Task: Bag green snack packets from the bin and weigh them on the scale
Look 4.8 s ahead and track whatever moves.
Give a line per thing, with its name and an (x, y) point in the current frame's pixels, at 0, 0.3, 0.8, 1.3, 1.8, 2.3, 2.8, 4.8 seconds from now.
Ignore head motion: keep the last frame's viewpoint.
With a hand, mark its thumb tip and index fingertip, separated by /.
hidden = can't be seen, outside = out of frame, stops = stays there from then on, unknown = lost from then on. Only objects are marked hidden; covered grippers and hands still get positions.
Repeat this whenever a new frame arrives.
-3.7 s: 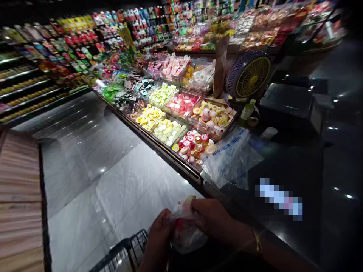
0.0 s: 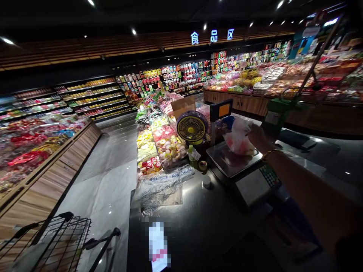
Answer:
plastic bag of red and yellow jelly cups: (239, 141) (229, 146) (238, 152) (232, 153) (232, 153) (232, 153) (232, 153) hidden
right hand: (246, 131)/(243, 132) (234, 144)/(231, 140) (228, 168)/(227, 161) (279, 209)/(266, 198) (286, 188)/(274, 177) (286, 187)/(275, 178) (285, 189)/(273, 180) (289, 171)/(280, 164)

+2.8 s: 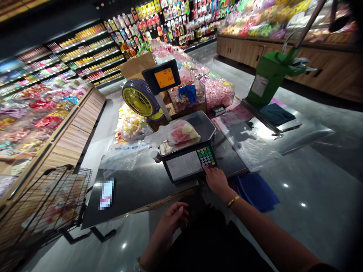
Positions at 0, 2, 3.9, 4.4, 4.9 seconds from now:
plastic bag of red and yellow jelly cups: (179, 134) hidden hidden outside (120, 226)
right hand: (208, 175)/(204, 165) (213, 161)/(213, 151) (139, 259)/(141, 243) outside (81, 245)/(91, 231)

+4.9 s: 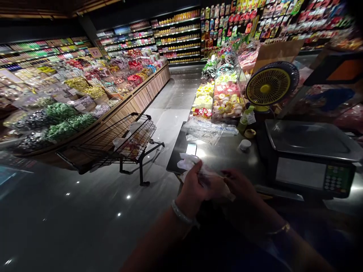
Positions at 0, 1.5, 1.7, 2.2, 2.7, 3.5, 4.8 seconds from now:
plastic bag of red and yellow jelly cups: (211, 182) (211, 147) (208, 145) (216, 152) (222, 148) (219, 150) (216, 146)
left hand: (205, 158)/(208, 163) (197, 142)/(195, 144) (199, 143)/(196, 145) (197, 153)/(195, 158) unknown
right hand: (223, 178)/(220, 172) (232, 135)/(232, 138) (218, 138)/(226, 128) (242, 149)/(241, 152) (243, 132)/(239, 136) (221, 135)/(220, 137) (221, 141)/(221, 140)

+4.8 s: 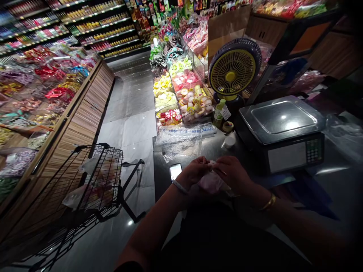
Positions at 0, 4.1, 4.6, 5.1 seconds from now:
plastic bag of red and yellow jelly cups: (212, 182) hidden hidden (82, 155)
right hand: (214, 169)/(212, 166) (123, 190)/(125, 185) (151, 160)/(154, 157) (157, 141)/(157, 142)

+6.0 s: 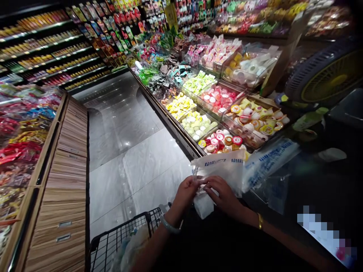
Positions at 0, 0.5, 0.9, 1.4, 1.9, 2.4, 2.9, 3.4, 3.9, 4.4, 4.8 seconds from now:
clear plastic bag with blue print: (218, 178) (174, 182) (163, 173) (165, 145) (150, 116) (135, 106) (116, 90) (118, 77) (124, 72) (128, 66) (129, 63)
green snack packet: hidden hidden hidden hidden hidden hidden hidden hidden hidden (146, 73) (132, 52)
left hand: (200, 178)/(201, 178) (166, 180)/(164, 181) (147, 171)/(146, 172) (159, 145)/(156, 143) (139, 119)/(137, 121) (125, 101)/(129, 102) (113, 90)/(116, 92) (115, 75)/(120, 78) (119, 70)/(122, 72) (125, 65)/(127, 65) (127, 61)/(129, 62)
right hand: (207, 189)/(204, 190) (176, 177)/(179, 181) (183, 174)/(181, 166) (172, 136)/(168, 136) (161, 111)/(158, 113) (143, 99)/(143, 102) (118, 87)/(115, 87) (127, 80)/(126, 79) (143, 71)/(144, 71) (148, 71)/(149, 71) (130, 51)/(132, 53)

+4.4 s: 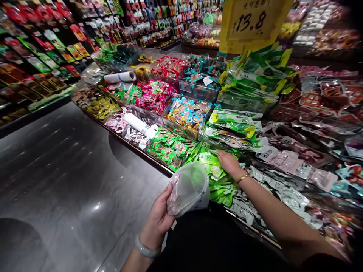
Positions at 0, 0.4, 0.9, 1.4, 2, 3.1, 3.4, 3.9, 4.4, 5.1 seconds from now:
clear plastic bag with blue print: (189, 189) (195, 178) (197, 185) (199, 182) (198, 188) (197, 198) (195, 198) (200, 197) (205, 193) (213, 187)
green snack packet: (212, 162) (219, 150) (205, 179) (198, 190) (197, 197) hidden hidden hidden hidden hidden
green snack packet: hidden hidden hidden (210, 159) (229, 148) (198, 199) (196, 201) (200, 201) hidden hidden
green snack packet: hidden hidden hidden hidden hidden (211, 161) (212, 164) (206, 175) (198, 194) (210, 188)
left hand: (174, 185)/(180, 181) (182, 172)/(187, 168) (188, 175)/(194, 171) (184, 175)/(191, 170) (184, 179)/(190, 176) (181, 191)/(186, 182) (181, 192)/(185, 183) (185, 189)/(191, 182) unknown
right hand: (220, 158)/(216, 153) (217, 153)/(213, 149) (206, 187)/(200, 182) (211, 165)/(210, 153) (231, 152)/(225, 148) (204, 171)/(201, 161) (216, 155)/(213, 157) (224, 163)/(216, 168) (205, 182)/(200, 185) (223, 171)/(220, 161)

